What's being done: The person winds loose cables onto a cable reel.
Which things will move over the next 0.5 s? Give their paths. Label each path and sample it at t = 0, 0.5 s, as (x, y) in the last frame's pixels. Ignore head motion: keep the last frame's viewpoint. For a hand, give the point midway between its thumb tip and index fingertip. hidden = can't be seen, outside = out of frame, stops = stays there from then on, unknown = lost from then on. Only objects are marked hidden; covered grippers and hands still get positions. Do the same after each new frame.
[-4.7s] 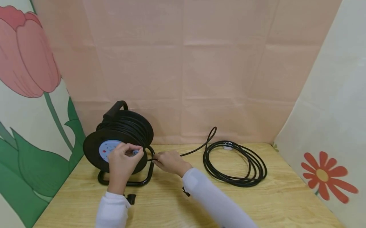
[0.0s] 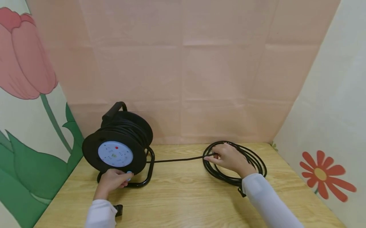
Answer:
left hand: (140, 177) (131, 178)

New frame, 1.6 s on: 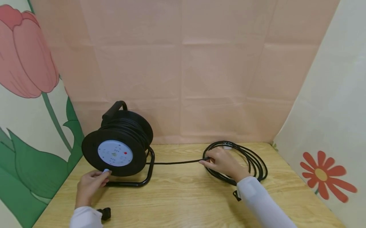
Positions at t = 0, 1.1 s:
left hand: (118, 174) (105, 164)
right hand: (214, 163) (206, 158)

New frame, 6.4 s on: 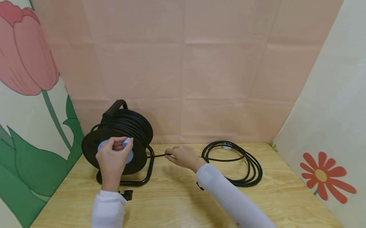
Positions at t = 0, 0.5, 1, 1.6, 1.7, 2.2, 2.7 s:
left hand: (139, 139) (144, 144) (151, 155) (153, 164) (153, 165) (152, 169) (152, 170)
right hand: (175, 157) (174, 158) (169, 157) (164, 159) (164, 159) (164, 160) (187, 159)

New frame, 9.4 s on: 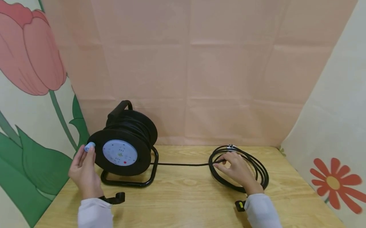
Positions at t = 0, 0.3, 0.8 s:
left hand: (98, 145) (99, 143) (104, 137)

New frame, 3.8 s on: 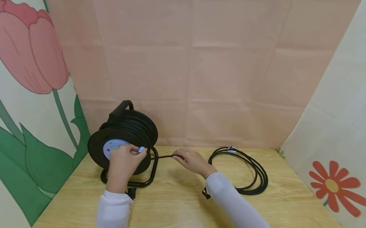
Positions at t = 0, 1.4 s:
left hand: (153, 152) (153, 171)
right hand: (182, 158) (167, 164)

